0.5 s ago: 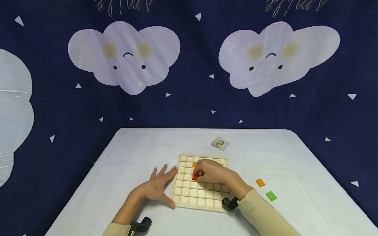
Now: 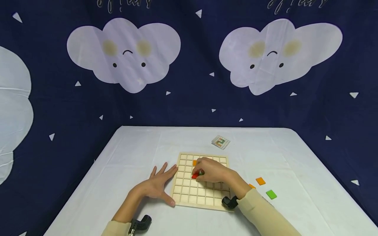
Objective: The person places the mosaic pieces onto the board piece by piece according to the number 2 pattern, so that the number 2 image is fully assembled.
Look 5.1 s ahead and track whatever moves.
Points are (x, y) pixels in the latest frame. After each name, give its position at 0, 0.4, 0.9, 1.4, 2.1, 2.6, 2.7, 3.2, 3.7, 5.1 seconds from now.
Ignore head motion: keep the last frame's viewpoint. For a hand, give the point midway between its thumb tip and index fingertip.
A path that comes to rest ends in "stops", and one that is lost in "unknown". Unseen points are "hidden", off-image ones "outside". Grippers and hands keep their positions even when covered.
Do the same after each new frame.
green square tile: (271, 194) (271, 194) (271, 194) (271, 194) (271, 194) (271, 194) (271, 194) (271, 194) (271, 193) (263, 192)
right hand: (194, 178) (194, 179) (198, 174) (212, 170) (232, 173) (243, 175) (246, 176) (259, 185) (268, 194) (263, 192)

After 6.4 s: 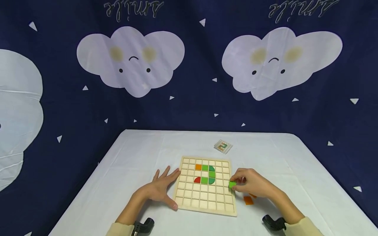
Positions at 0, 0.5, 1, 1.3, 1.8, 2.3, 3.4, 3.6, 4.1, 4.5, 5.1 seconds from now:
green square tile: (233, 185) (220, 185) (209, 183) (205, 183) (198, 185) (197, 188) stops
right hand: (231, 186) (219, 186) (209, 184) (204, 184) (197, 187) (196, 190) (201, 186) (207, 184) (227, 183) (241, 188) (246, 201)

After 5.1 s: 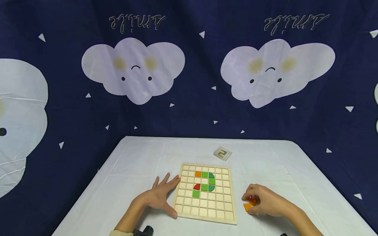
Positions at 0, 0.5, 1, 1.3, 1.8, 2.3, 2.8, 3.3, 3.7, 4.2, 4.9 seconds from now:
orange square tile: (249, 207) (247, 205) (247, 205) (247, 203) (240, 199) (225, 194) (215, 195) (206, 194) (200, 197) (196, 202) (195, 202)
right hand: (246, 207) (247, 208) (247, 207) (245, 204) (240, 200) (224, 195) (214, 197) (205, 196) (200, 199) (194, 205) (205, 205)

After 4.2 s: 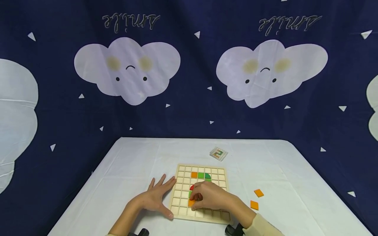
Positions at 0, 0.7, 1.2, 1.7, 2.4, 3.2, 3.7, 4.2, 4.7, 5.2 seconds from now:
orange square tile: (255, 205) (255, 205) hidden hidden (255, 205) (251, 199) (244, 193) (236, 193) (223, 194) (212, 197)
right hand: (191, 206) (201, 206) (218, 202) (236, 199) (253, 207) (251, 202) (244, 194) (235, 194) (221, 195) (212, 199)

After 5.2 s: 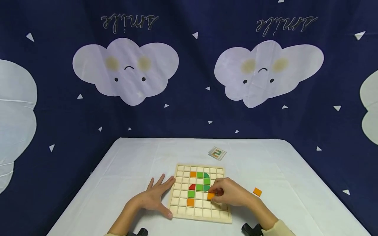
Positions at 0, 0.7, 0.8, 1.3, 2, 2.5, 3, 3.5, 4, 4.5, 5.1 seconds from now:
orange square tile: (211, 196) (200, 202) stops
right hand: (210, 198) (199, 203) (198, 204) (198, 205) (211, 198) (224, 194) (238, 190) (251, 190) (255, 192) (256, 192) (249, 189)

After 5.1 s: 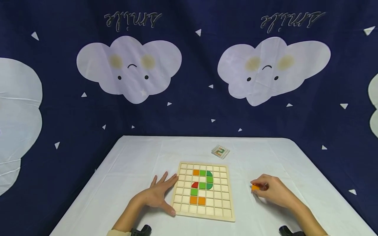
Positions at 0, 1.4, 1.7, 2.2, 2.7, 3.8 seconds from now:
orange square tile: (255, 187) (226, 190) (220, 191) (213, 195) (209, 201) hidden
right hand: (253, 188) (223, 191) (218, 192) (212, 196) (208, 203) unknown

